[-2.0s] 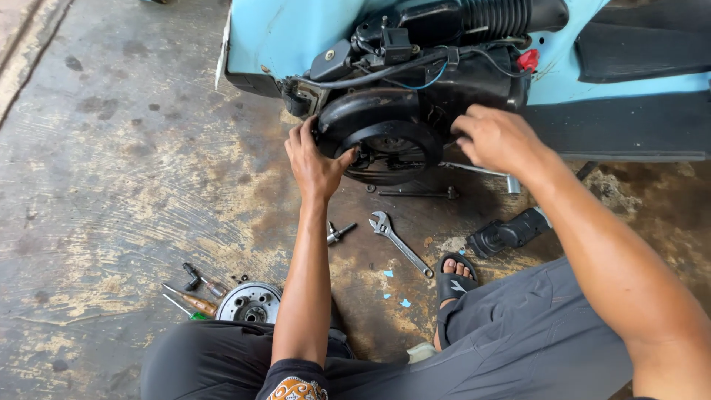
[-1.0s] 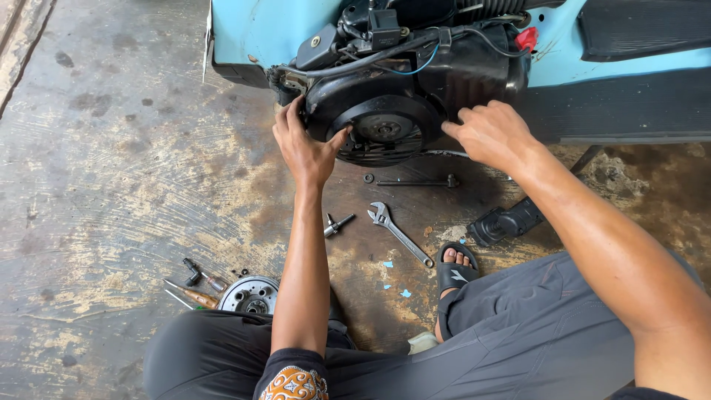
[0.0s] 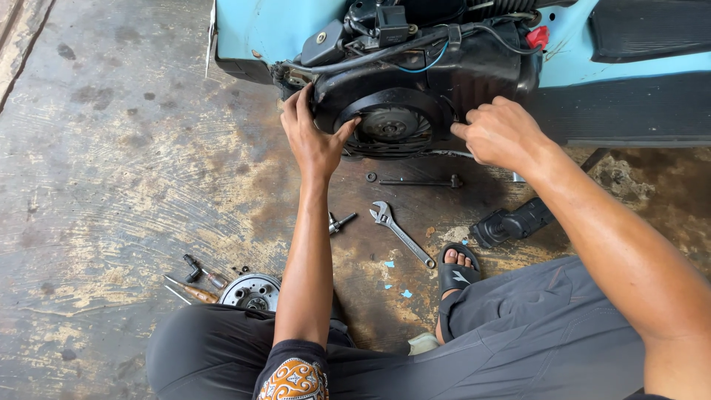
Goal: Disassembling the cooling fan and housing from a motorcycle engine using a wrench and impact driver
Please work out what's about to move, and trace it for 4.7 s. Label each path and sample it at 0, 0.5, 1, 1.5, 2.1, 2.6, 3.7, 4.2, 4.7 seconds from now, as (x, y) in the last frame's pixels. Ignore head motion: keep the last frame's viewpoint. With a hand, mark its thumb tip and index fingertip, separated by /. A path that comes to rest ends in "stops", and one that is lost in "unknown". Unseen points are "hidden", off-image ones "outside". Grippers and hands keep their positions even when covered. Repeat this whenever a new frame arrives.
left hand: (360, 121)/(311, 84) (362, 119)/(311, 83) (362, 121)/(312, 84) (362, 122)/(314, 84) (364, 119)/(314, 84) (361, 118)/(315, 84) (364, 120)/(314, 93) (365, 120)/(308, 110) (364, 119)/(311, 108)
right hand: (470, 134)/(464, 132) (468, 136)/(461, 131) (468, 140)/(463, 136) (469, 140)/(469, 137) (466, 139)/(461, 131) (424, 87)/(421, 75) (360, 47)/(364, 46) (361, 47)/(362, 47) (388, 39)/(372, 17)

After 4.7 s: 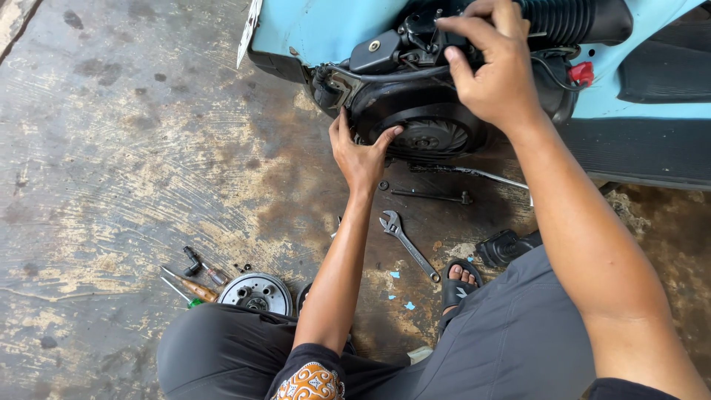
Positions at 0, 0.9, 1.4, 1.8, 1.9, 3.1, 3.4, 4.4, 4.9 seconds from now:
black round fan cover: (418, 119) (418, 117) (415, 114) (416, 119) (413, 120) (408, 110) (410, 110) (440, 113) (442, 115)
right hand: (452, 56)/(443, 32) (514, 76)/(511, 43) (516, 88)/(511, 57) (552, 85)/(554, 77) (550, 111)/(548, 111) (482, 145)/(473, 150) (475, 148)/(471, 152) (441, 52)/(437, 41) (436, 54)/(433, 44)

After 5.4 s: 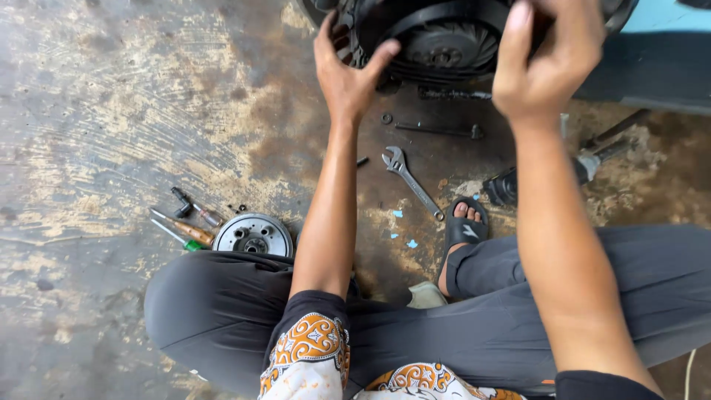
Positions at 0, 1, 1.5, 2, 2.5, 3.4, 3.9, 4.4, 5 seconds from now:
black round fan cover: (435, 29) (470, 3) stops
green-handled screwdriver: (191, 244) (191, 244) (191, 244) (191, 244) (197, 231) (208, 177) (281, 151) (342, 143) (415, 128)
small dark screw: hidden hidden hidden (226, 185) hidden hidden (241, 133) (294, 110) (381, 74)
left hand: (391, 43)/(330, 13) (223, 210)/(218, 209) (230, 206)/(227, 205) (220, 181)/(221, 178) (192, 228)/(189, 233) (218, 179)/(211, 181) (233, 138)/(239, 134) (285, 107)/(292, 105) (379, 63)/(378, 71)
right hand: (501, 34)/(499, 20) (284, 170)/(279, 168) (275, 169)/(269, 168) (280, 167)/(272, 168) (259, 179)/(252, 179) (217, 196)/(215, 185) (292, 166)/(284, 145) (350, 154)/(344, 132) (418, 135)/(419, 123)

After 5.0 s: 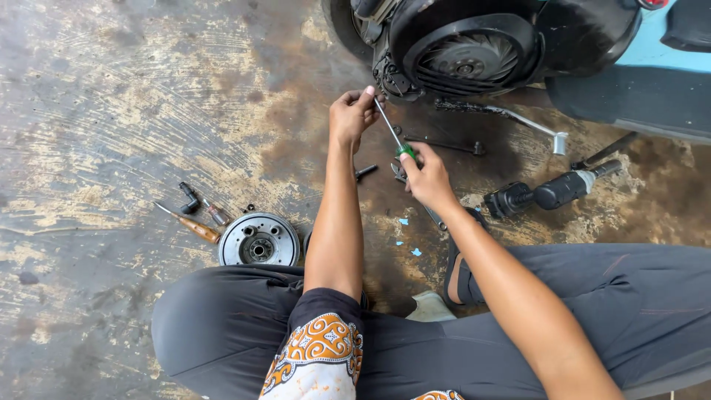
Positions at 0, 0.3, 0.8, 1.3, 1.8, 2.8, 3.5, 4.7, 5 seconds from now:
green-handled screwdriver: (404, 150) (414, 143) (417, 131) (411, 129) (411, 129) (407, 127) (407, 130) (399, 134) (399, 132)
left hand: (373, 87)/(371, 94) (402, 90)/(397, 84) (413, 89)/(408, 69) (406, 86)/(398, 65) (397, 93)/(402, 67) (389, 79)/(392, 67) (410, 119)/(412, 124) (411, 108)/(397, 121) (404, 110)/(395, 117)
right hand: (406, 158)/(407, 147) (415, 150)/(410, 145) (421, 136)/(412, 135) (415, 135)/(406, 136) (415, 135)/(405, 136) (400, 133)/(407, 132) (413, 125)/(404, 137) (398, 141)/(387, 153) (405, 141)/(389, 151)

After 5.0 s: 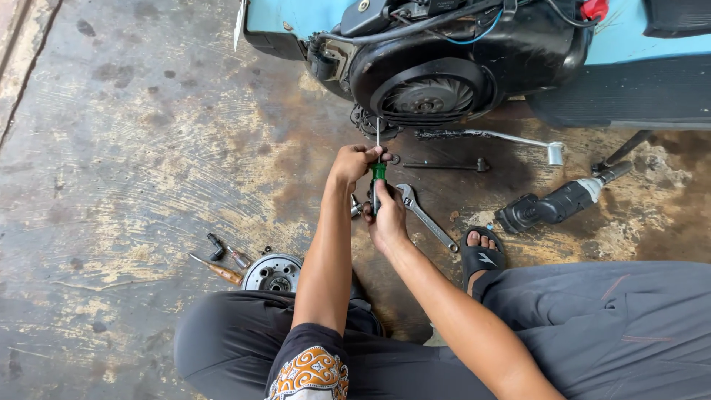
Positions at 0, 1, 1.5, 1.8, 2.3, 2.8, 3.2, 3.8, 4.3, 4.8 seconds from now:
left hand: (385, 148)/(380, 155) (364, 135)/(367, 142) (373, 129)/(355, 136) (369, 129)/(353, 138) (371, 130)/(356, 140) (366, 130)/(347, 133) (353, 132)/(355, 124) (357, 135)/(357, 126) (355, 140)/(358, 126) (348, 142)/(357, 126)

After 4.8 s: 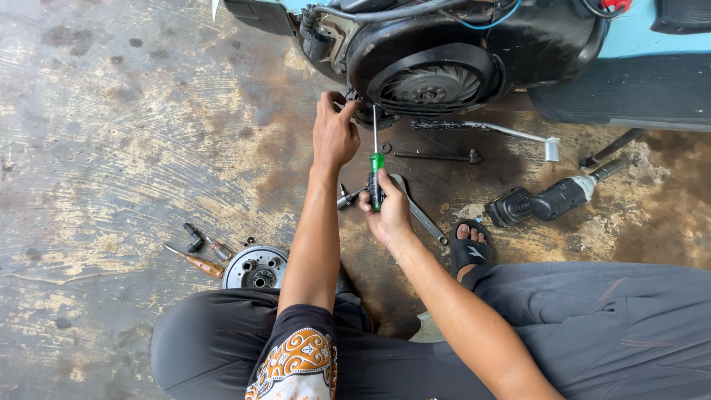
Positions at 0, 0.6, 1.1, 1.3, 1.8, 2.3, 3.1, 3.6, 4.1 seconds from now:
left hand: (348, 125)/(359, 108) (347, 126)/(354, 106) (346, 129)/(357, 108) (343, 132)/(358, 106) (342, 120)/(339, 104) (356, 110)/(340, 117) (368, 119)/(345, 120) (375, 142)/(385, 153) (379, 140)/(384, 152)
right hand: (387, 165)/(375, 175) (372, 173)/(378, 176) (375, 169)/(376, 176) (375, 170)/(372, 177) (374, 171)/(373, 179) (385, 164)/(376, 173) (369, 174)/(384, 169) (375, 165)/(381, 169) (380, 170)/(364, 183)

